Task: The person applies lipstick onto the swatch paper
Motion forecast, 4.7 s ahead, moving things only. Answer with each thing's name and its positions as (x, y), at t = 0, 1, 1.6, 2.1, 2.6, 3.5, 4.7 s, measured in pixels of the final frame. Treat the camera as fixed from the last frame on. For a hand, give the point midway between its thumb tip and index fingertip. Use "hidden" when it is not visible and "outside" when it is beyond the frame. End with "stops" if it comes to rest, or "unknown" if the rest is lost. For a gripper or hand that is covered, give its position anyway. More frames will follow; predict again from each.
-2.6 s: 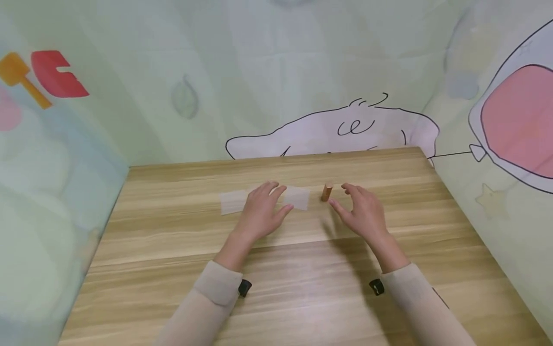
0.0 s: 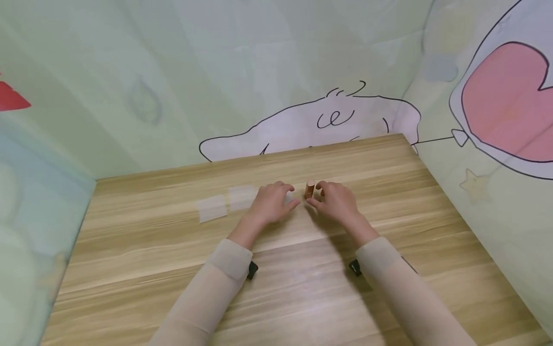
rose-gold lipstick tube: (308, 196) (308, 196) (311, 191) (311, 192) (312, 192) (309, 189) (302, 182)
rose-gold lipstick cap: (309, 188) (309, 188) (310, 185) (309, 186) (309, 186) (305, 183) (293, 175)
left hand: (286, 195) (298, 189) (304, 189) (303, 189) (303, 190) (300, 188) (289, 183)
right hand: (302, 194) (301, 193) (301, 194) (299, 194) (300, 196) (296, 194) (285, 186)

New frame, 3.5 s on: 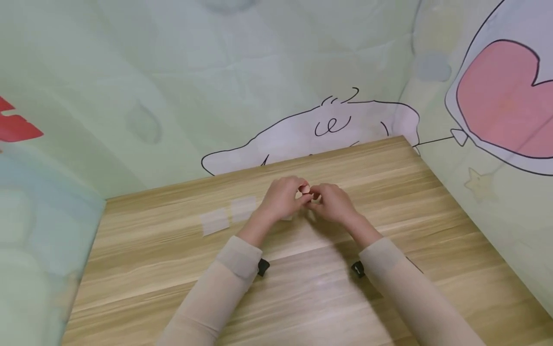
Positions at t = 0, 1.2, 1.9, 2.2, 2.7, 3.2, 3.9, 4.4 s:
rose-gold lipstick tube: (309, 196) (300, 190) (294, 195) (289, 196) (277, 205) (263, 210) (242, 219) (239, 221)
rose-gold lipstick cap: (304, 190) (291, 183) (277, 190) (273, 193) (260, 203) (247, 211) (227, 222) (223, 224)
left hand: (299, 196) (287, 192) (275, 192) (267, 197) (249, 207) (238, 216) (219, 230) (215, 232)
right hand: (296, 202) (284, 195) (275, 200) (271, 203) (260, 212) (248, 218) (229, 228) (224, 229)

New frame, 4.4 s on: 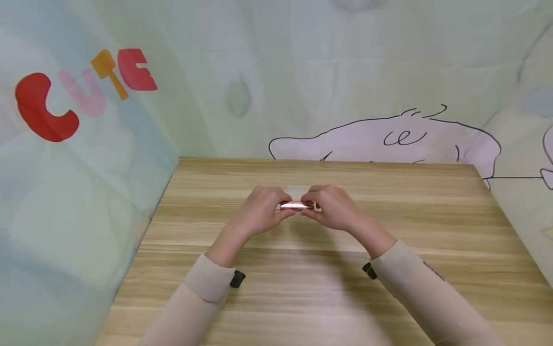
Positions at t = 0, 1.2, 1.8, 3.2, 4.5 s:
rose-gold lipstick tube: (305, 206) (312, 200) (314, 198) stops
rose-gold lipstick cap: (288, 205) (273, 202) (272, 199) (266, 196) (242, 200)
left hand: (283, 210) (268, 207) (270, 201) (261, 199) (238, 203)
right hand: (291, 209) (303, 206) (304, 203) stops

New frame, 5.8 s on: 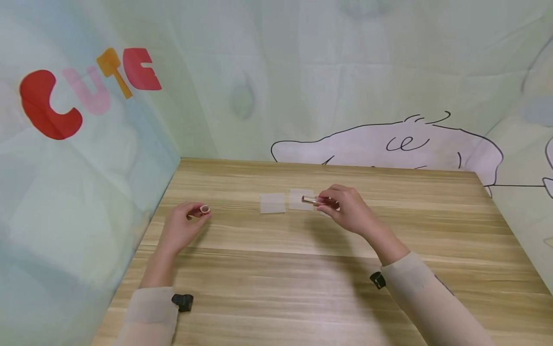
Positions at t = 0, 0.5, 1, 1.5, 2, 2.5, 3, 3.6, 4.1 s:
rose-gold lipstick cap: (203, 210) (200, 215) (202, 220) hidden hidden hidden (207, 222) stops
left hand: (201, 212) (196, 215) (200, 221) (198, 208) (217, 199) (239, 190) (259, 191) (269, 194) (274, 195)

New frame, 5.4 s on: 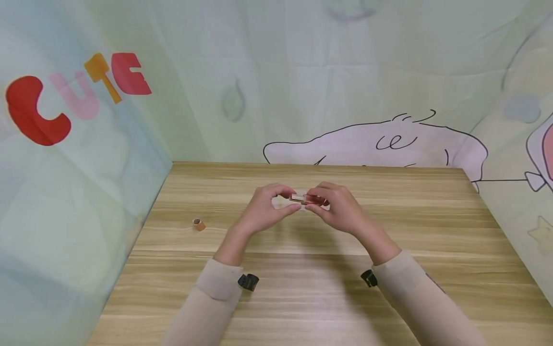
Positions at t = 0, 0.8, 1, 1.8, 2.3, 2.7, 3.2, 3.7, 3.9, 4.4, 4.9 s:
left hand: (288, 201) (288, 201) (288, 202) (288, 204) (284, 198) (286, 198) (287, 201) (286, 200) (284, 201) (280, 199) (261, 198)

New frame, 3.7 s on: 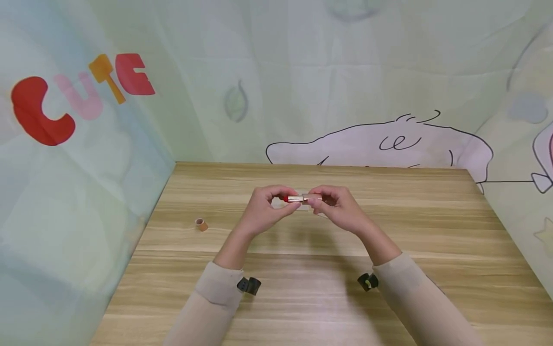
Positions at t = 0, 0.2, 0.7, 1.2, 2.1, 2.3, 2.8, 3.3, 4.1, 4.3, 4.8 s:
left hand: (289, 201) (287, 201) (283, 200) (264, 199) (253, 200) (253, 200) (251, 201) (249, 203) (251, 204) stops

